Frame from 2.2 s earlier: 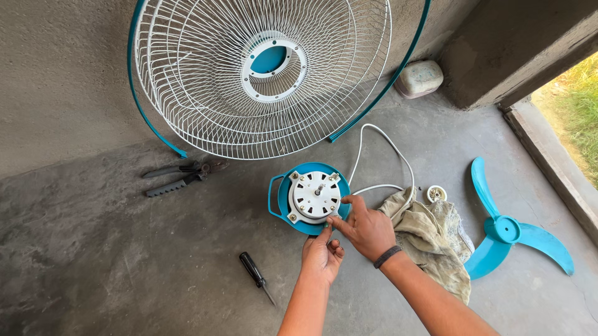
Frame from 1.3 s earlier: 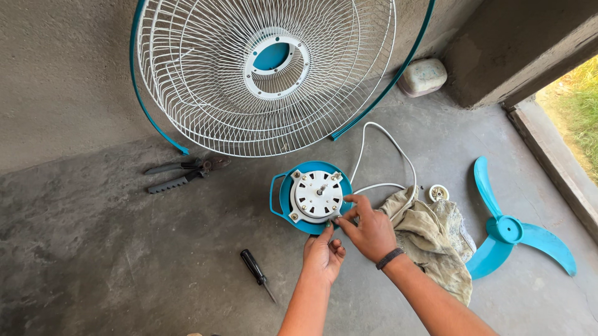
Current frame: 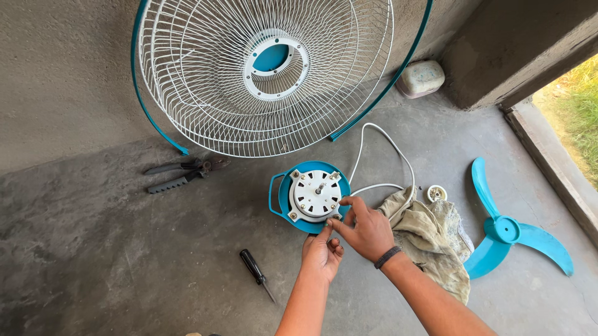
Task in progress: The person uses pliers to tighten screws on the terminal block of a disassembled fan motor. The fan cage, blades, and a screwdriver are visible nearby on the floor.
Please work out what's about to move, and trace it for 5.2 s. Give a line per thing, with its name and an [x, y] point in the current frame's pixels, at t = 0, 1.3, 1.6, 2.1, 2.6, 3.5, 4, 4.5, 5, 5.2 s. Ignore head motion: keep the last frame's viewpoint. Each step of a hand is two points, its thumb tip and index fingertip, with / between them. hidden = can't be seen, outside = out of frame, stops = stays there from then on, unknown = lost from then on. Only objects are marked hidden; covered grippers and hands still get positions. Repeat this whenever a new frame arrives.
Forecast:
right hand: [334, 222]/[344, 203] [338, 221]/[331, 196] [335, 221]/[339, 198] [341, 221]/[345, 213] [336, 220]/[340, 215] [334, 219]/[343, 215] [341, 219]/[340, 214] [340, 221]/[348, 206] [342, 220]/[341, 212] [336, 219]/[348, 217]

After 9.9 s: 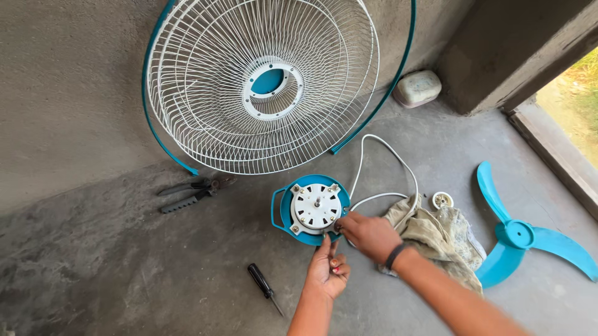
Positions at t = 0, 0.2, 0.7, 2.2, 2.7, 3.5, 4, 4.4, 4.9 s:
right hand: [342, 230]/[339, 222] [341, 230]/[337, 225] [345, 234]/[348, 227] [332, 227]/[336, 223] [340, 227]/[335, 223] [342, 230]/[348, 226] [341, 227]/[351, 217] [343, 229]/[344, 223] [337, 228]/[338, 224]

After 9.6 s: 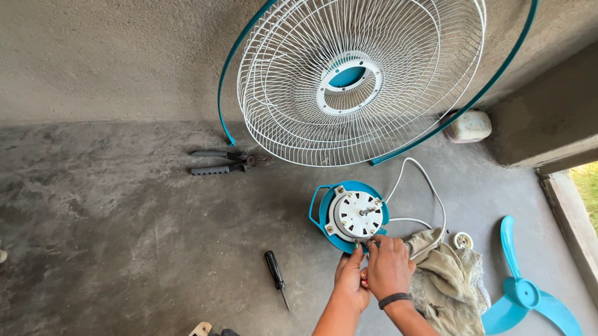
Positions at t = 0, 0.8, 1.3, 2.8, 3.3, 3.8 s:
pliers with dark gray handles: [233, 162] [233, 162] [233, 162] [273, 231] [514, 219] [466, 231]
left hand: [358, 246]/[361, 244] [358, 249]/[361, 244] [356, 250]/[361, 246] [297, 212]/[287, 222] [430, 222]/[419, 192] [462, 180]/[447, 202]
right hand: [370, 244]/[375, 241] [371, 249]/[376, 242] [367, 251]/[374, 246] [323, 290]/[322, 235] [493, 210]/[484, 183] [544, 187]/[509, 197]

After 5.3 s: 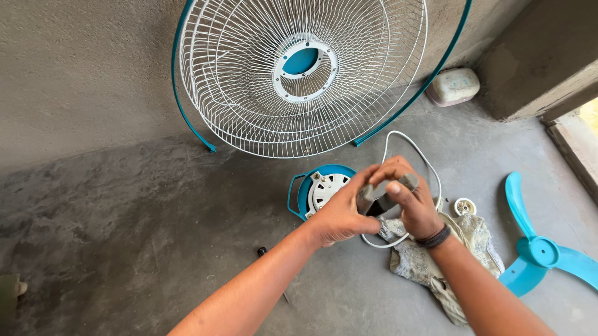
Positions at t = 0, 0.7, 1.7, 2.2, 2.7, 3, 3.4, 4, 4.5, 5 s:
pliers with dark gray handles: [381, 201] hidden [326, 218] [343, 219] [344, 237] [324, 235] [350, 232] [390, 262] [381, 235] [390, 239]
left hand: [377, 224]/[380, 170] [364, 223]/[387, 203] [358, 235]/[364, 231] [353, 231]/[361, 228] [345, 225]/[362, 226] [344, 236]/[362, 231] [335, 224]/[355, 222] [334, 222]/[357, 221] [350, 223]/[374, 218] [381, 226]/[380, 221]
right hand: [388, 188]/[377, 186] [380, 208]/[351, 207] [360, 204]/[348, 193] [397, 233]/[397, 206] [358, 244]/[397, 268] [358, 224]/[338, 269] [416, 253]/[363, 249] [442, 280]/[446, 240] [419, 252]/[455, 255] [428, 250]/[464, 264]

